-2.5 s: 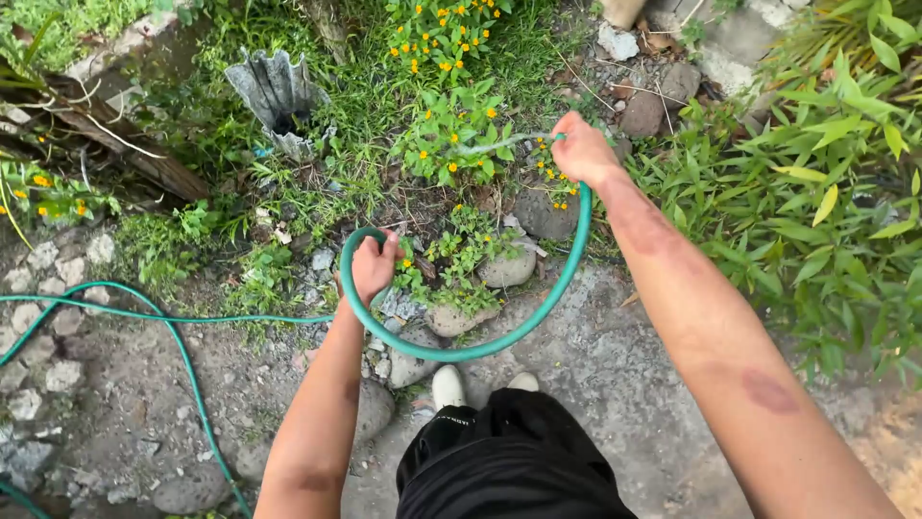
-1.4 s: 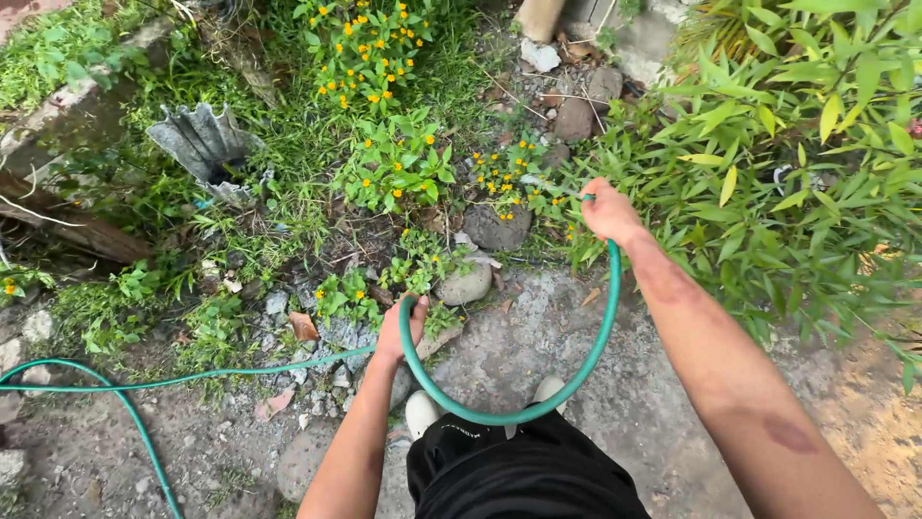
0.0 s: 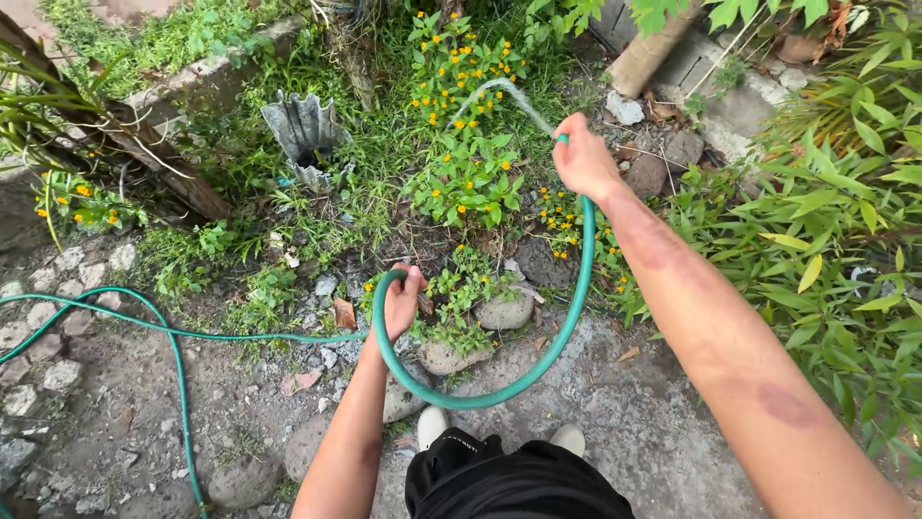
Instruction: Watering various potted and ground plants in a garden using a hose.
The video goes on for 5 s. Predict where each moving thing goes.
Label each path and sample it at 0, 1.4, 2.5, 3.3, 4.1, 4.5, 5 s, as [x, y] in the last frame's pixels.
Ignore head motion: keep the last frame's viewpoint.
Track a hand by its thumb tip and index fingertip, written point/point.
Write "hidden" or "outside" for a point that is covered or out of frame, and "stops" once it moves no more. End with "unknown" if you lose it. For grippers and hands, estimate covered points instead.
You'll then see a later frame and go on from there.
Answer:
green garden hose: [497, 398] [514, 473] outside outside outside outside outside
left hand: [416, 268]/[418, 279] [528, 313]/[510, 330] outside outside outside outside outside
right hand: [562, 142]/[565, 132] [770, 355]/[781, 353] outside outside outside outside outside

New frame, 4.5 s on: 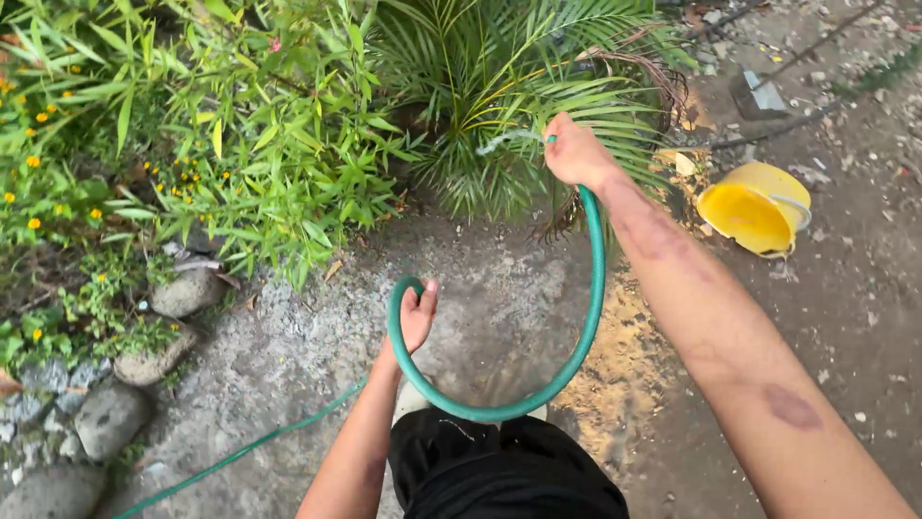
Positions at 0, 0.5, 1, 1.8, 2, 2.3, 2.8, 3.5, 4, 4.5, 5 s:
green garden hose: [519, 409] [540, 409] [527, 397] [453, 348] [463, 352] [468, 349] [462, 355] [447, 361] [404, 386] [411, 358] [466, 333]
left hand: [434, 284]/[430, 306] [440, 292]/[438, 312] [421, 284]/[414, 306] [330, 274]/[335, 291] [337, 273]/[336, 295] [342, 270]/[344, 291] [343, 272]/[344, 294] [327, 283]/[330, 303] [301, 294]/[307, 312] [295, 300]/[297, 317] [343, 278]/[346, 300]
right hand: [551, 148]/[550, 137] [561, 146]/[562, 133] [557, 153]/[555, 143] [408, 60]/[408, 50] [410, 69]/[409, 58] [418, 67]/[417, 55] [418, 84]/[415, 72] [396, 84]/[396, 73] [305, 127]/[301, 114] [362, 69]/[364, 58] [412, 50]/[411, 39]

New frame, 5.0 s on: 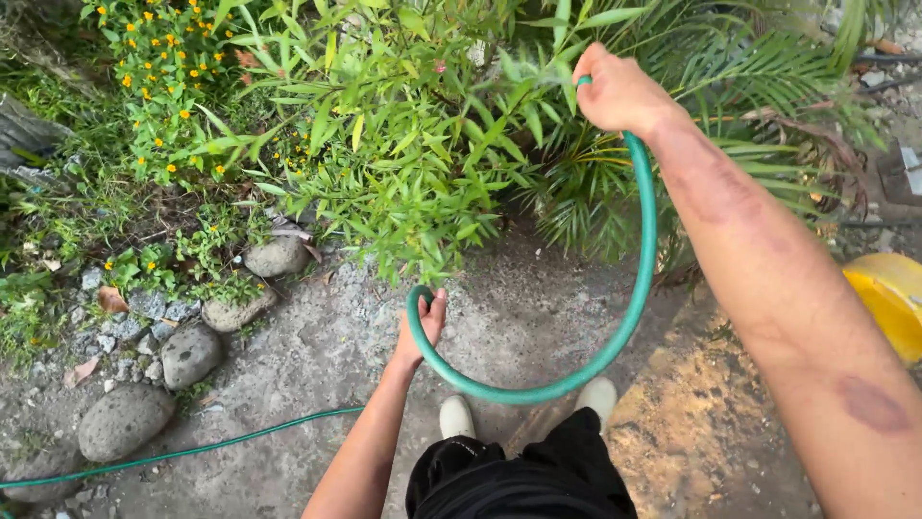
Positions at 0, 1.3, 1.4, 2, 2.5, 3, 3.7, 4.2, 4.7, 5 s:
green garden hose: [565, 386] [757, 352] [757, 355] [786, 422] [843, 463] outside outside outside outside outside
left hand: [442, 292]/[438, 314] [567, 327]/[560, 344] [567, 330]/[560, 347] [577, 375]/[570, 397] [608, 408]/[599, 430] [685, 370]/[671, 389] [899, 293]/[876, 314] [912, 242]/[892, 263] [898, 142]/[889, 158] [878, 105]/[875, 124]
right hand: [585, 88]/[584, 75] [691, 46]/[679, 35] [693, 49]/[680, 37] [724, 67]/[718, 65] [772, 79]/[776, 90] outside/[918, 72] outside outside outside outside

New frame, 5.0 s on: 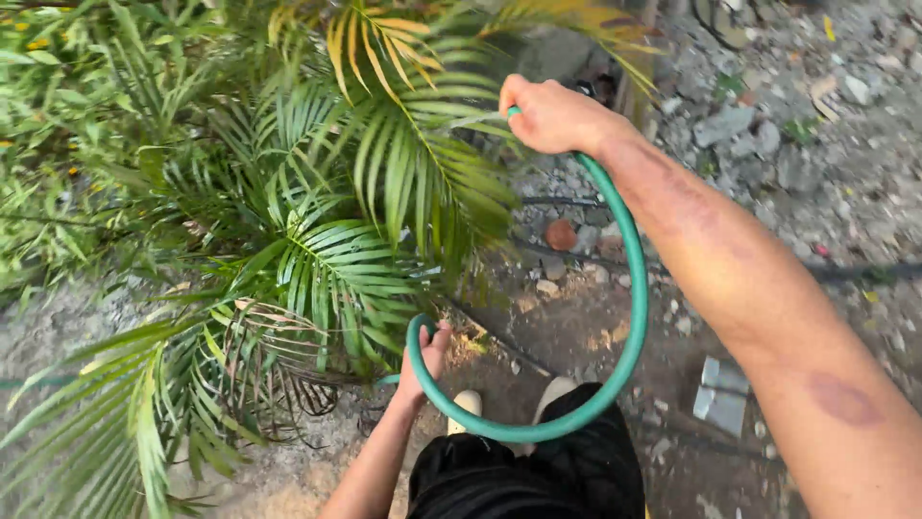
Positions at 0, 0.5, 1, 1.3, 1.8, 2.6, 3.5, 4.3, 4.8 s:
green garden hose: [569, 424] [676, 297] [717, 267] [697, 271] [663, 281] [680, 278] [690, 273] [691, 270] [670, 268]
left hand: [447, 325]/[445, 343] [523, 292]/[525, 315] [582, 295]/[590, 311] [564, 296]/[573, 312] [530, 306]/[542, 321] [542, 305]/[556, 317] [547, 301]/[561, 316] [546, 297]/[561, 311] [522, 271]/[531, 285]
right hand: [518, 120]/[508, 108] [562, 46]/[556, 37] [594, 25]/[580, 16] [592, 44]/[582, 36] [582, 68]/[574, 57] [596, 71]/[584, 63] [608, 67]/[596, 61] [596, 66]/[586, 62] [578, 58]/[566, 57]

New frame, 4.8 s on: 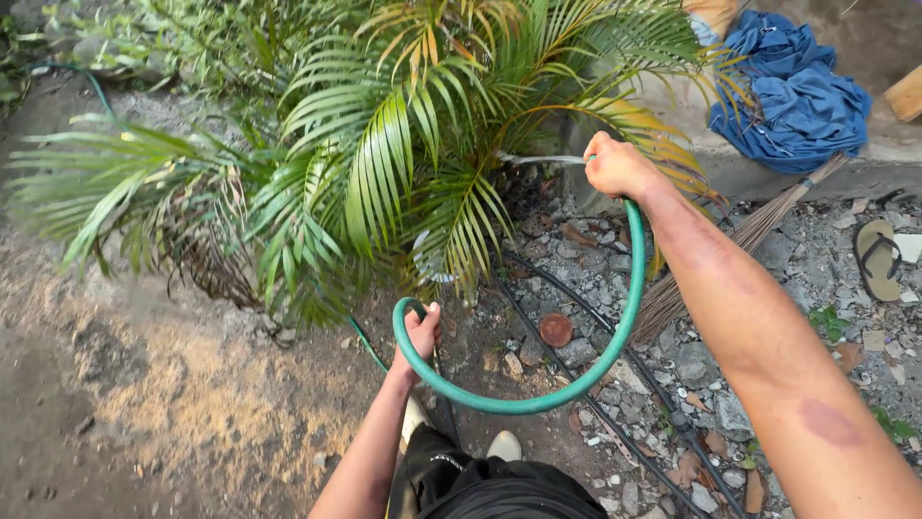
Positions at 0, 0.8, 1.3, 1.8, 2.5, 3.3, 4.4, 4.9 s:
green garden hose: [547, 401] [506, 306] [569, 188] [570, 118] [572, 118] [572, 118] [569, 114] [572, 107]
left hand: [436, 303]/[436, 320] [443, 191]/[440, 207] [518, 64]/[516, 84] outside/[526, 10] [526, 3]/[523, 21] [522, 2]/[520, 20] outside/[513, 4] outside
right hand: [596, 162]/[592, 157] [559, 99]/[556, 97] outside outside outside outside outside outside

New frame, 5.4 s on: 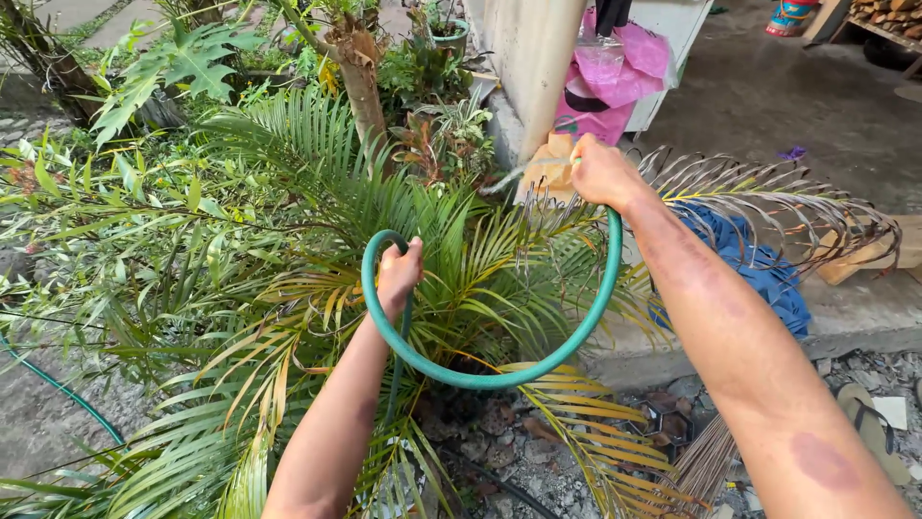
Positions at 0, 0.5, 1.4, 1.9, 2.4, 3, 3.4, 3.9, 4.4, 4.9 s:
left hand: [419, 239]/[419, 255] [410, 227]/[410, 244] [403, 230]/[404, 249] [404, 235]/[405, 255] [403, 241]/[402, 263] [413, 251]/[414, 270] stops
right hand: [578, 165]/[578, 157] [574, 147]/[575, 135] [571, 131]/[578, 116] [576, 131]/[582, 118] [570, 150]/[574, 138] [565, 118]/[568, 105] [574, 107]/[577, 94] [577, 107]/[578, 95] [581, 110]/[583, 96] [572, 87]/[575, 72]

